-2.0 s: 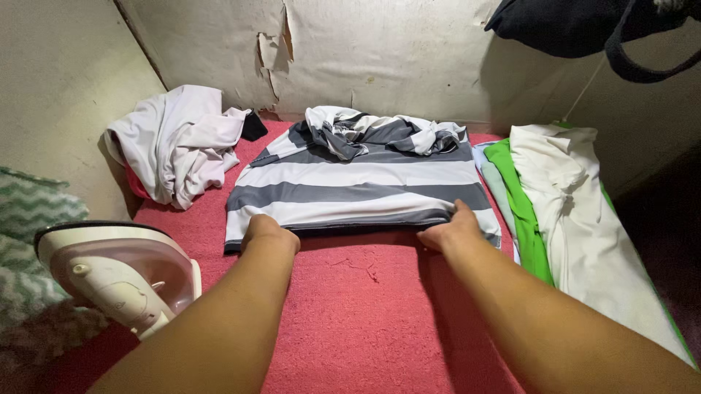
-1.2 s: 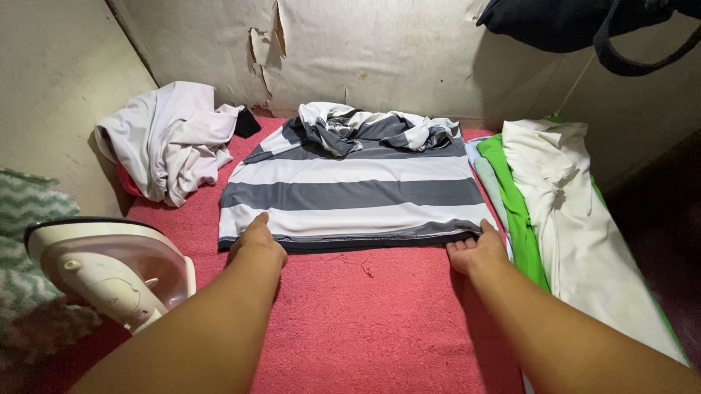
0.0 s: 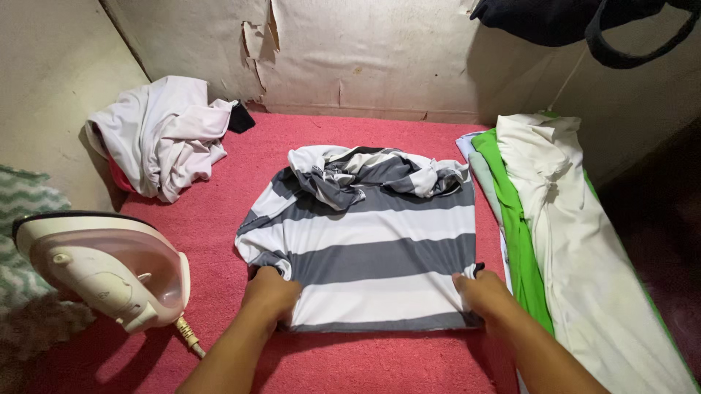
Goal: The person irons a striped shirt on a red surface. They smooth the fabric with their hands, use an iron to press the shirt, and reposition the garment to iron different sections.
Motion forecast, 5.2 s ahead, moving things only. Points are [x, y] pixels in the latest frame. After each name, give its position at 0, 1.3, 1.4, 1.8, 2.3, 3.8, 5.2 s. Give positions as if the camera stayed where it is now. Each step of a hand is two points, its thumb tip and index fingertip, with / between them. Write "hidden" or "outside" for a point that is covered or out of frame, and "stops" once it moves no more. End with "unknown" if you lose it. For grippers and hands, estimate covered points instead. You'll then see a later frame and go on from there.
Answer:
gray and white striped shirt: [370, 235] [377, 228] [376, 219] [370, 213] [364, 219] [329, 193] [338, 206]
left hand: [295, 288]/[283, 288] [289, 118]/[284, 119] [282, 87]/[282, 87] [287, 70]/[285, 60] [315, 183]/[317, 162] [206, 184]/[192, 194] [303, 203]/[276, 174]
right hand: [454, 275]/[458, 286] [446, 133]/[448, 131] [446, 106]/[446, 99] [430, 94]/[438, 77] [353, 163]/[346, 144] [226, 163]/[211, 152] [355, 169]/[364, 145]

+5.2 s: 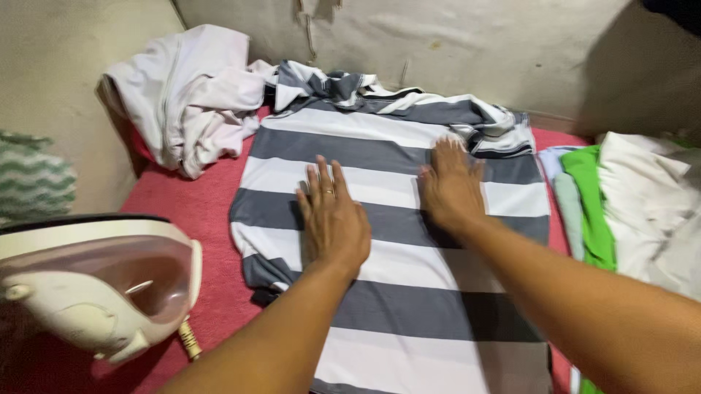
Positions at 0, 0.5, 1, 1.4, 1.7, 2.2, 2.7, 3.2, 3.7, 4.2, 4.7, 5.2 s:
gray and white striped shirt: [394, 213] [397, 216] [394, 215] [402, 220] [393, 203] [386, 196] [388, 197] [389, 196] [385, 201] [394, 205] [383, 220] [383, 220]
left hand: [356, 205]/[329, 166] [314, 205]/[280, 178] [313, 219]/[283, 191] [271, 226]/[246, 227] [264, 220]/[242, 223] [256, 211]/[238, 236] [249, 251]/[238, 235] [253, 256]/[252, 255] [247, 285]/[227, 271] [304, 275]/[270, 235] [340, 224]/[313, 187] [440, 216]/[425, 175]
right hand: [422, 171]/[437, 142] [492, 192]/[513, 167] [495, 215]/[521, 192] [350, 169]/[349, 145] [255, 161]/[223, 154] [250, 160]/[245, 146] [247, 144]/[238, 140] [256, 147]/[243, 145] [242, 142]/[239, 139] [276, 165]/[257, 134] [429, 205]/[444, 174] [478, 231]/[498, 203]

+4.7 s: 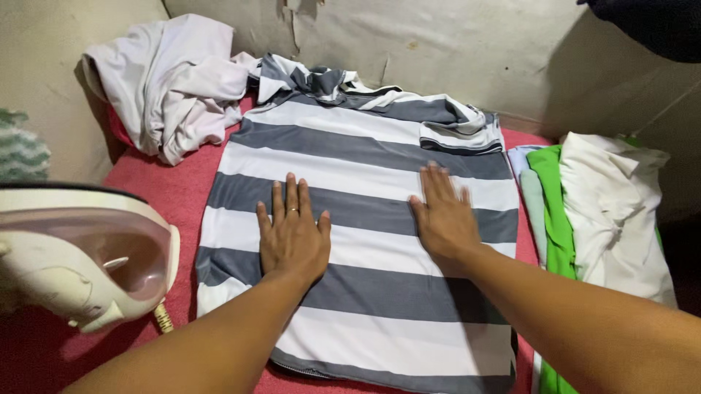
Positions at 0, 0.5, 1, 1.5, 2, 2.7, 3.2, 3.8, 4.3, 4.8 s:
gray and white striped shirt: [367, 213] [367, 213] [376, 187] [407, 236] [422, 240] [366, 206] stops
left hand: [325, 216]/[300, 181] [421, 209]/[408, 171] [491, 197]/[502, 184] [511, 200]/[519, 198] [525, 202]/[537, 198] [446, 198]/[436, 162] [386, 187]/[378, 153] [377, 169]/[370, 137] [370, 163]/[358, 133] [376, 157]/[369, 128]
right hand: [411, 200]/[425, 171] [457, 225]/[476, 199] [507, 222]/[539, 211] [515, 233]/[524, 239] [546, 252]/[567, 260] [475, 223]/[495, 194] [398, 193]/[408, 161] [410, 180]/[421, 150] [387, 168]/[394, 141] [384, 155]/[393, 127]

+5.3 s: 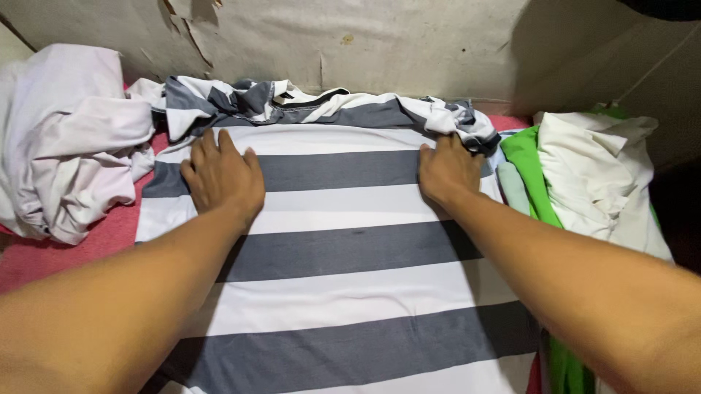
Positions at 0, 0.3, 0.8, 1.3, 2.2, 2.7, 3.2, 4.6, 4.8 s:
left hand: [253, 152]/[223, 125] [263, 124]/[234, 91] [264, 125]/[236, 75] [289, 164]/[265, 136] [172, 152]/[131, 133] [287, 161]/[264, 125] [272, 165]/[228, 143] [153, 184]/[146, 175] [266, 178]/[253, 156]
right hand: [423, 146]/[440, 135] [385, 119]/[404, 94] [387, 134]/[400, 93] [381, 158]/[393, 130] [364, 187]/[378, 151] unknown

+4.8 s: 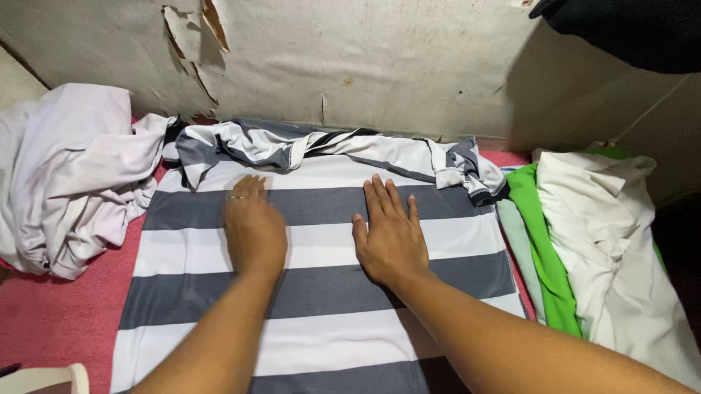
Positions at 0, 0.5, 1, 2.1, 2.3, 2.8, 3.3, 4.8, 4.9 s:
gray and white striped shirt: [323, 271] [323, 271] [323, 271] [339, 272] [348, 293] stops
left hand: [264, 208]/[253, 187] [263, 193]/[217, 171] [279, 205]/[243, 178] [299, 206]/[261, 178] [298, 206]/[260, 177] [297, 207]/[259, 178] [297, 206]/[260, 177] [271, 230]/[262, 178] [256, 248]/[252, 193]
right hand: [356, 218]/[369, 182] [357, 218]/[370, 181] [357, 219]/[370, 182] [443, 177]/[460, 172] [393, 200]/[414, 191] [430, 203]/[447, 173] [348, 226]/[360, 189] outside outside

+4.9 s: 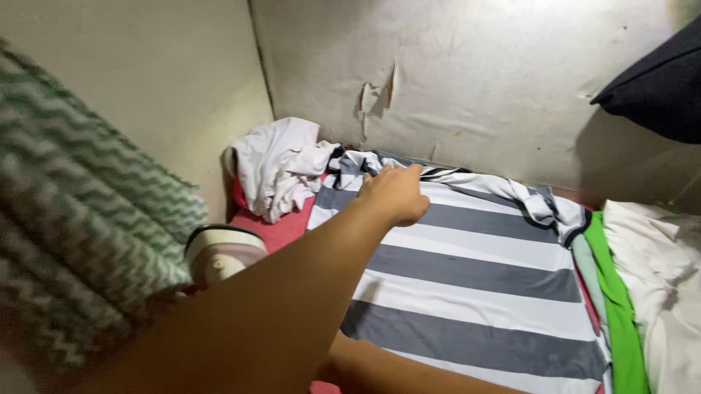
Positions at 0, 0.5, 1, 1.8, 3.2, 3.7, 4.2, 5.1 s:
white and pink clothes iron: [225, 260] [247, 218] [465, 263] [536, 288] [555, 284] [554, 286] [543, 288] [514, 275]
left hand: [418, 199]/[414, 177] [461, 175]/[459, 150] [481, 152]/[477, 125] [417, 242]/[405, 215] [472, 252]/[461, 223] [468, 253]/[459, 224] [460, 258]/[445, 223] [453, 258]/[446, 228]
right hand: [279, 366]/[271, 350] [261, 340]/[264, 331] [469, 208]/[461, 229] [539, 227]/[543, 254] [562, 224]/[559, 245] [557, 227]/[556, 250] [542, 230]/[549, 256] [513, 213]/[518, 240]

